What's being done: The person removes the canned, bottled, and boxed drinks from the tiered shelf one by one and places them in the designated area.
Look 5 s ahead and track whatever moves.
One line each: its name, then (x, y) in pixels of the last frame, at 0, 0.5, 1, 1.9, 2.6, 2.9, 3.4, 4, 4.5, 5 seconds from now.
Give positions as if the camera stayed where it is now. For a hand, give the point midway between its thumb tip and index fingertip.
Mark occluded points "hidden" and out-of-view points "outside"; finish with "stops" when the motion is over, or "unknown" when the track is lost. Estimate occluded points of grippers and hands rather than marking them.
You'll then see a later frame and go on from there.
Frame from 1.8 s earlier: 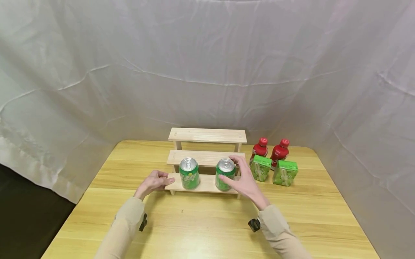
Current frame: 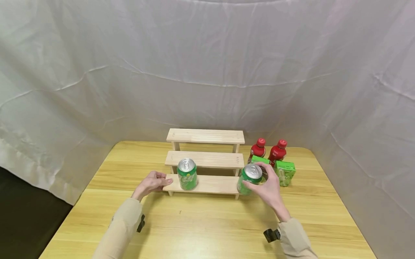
green soda can: (250, 179) (267, 183) (281, 185) (286, 187) stops
right hand: (250, 173) (269, 177) (284, 179) (289, 180) (289, 181) (289, 180) (272, 167) (223, 161) (194, 166) (186, 168)

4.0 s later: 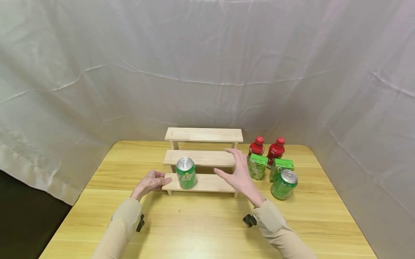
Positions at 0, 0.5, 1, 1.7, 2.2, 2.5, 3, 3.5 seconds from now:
green soda can: (186, 173) (186, 173) (186, 173) (196, 173) (231, 167) (252, 168) (261, 176) (260, 179)
right hand: (221, 160) (192, 165) (185, 167) (194, 167) (231, 161) (253, 161) (263, 169) (263, 174)

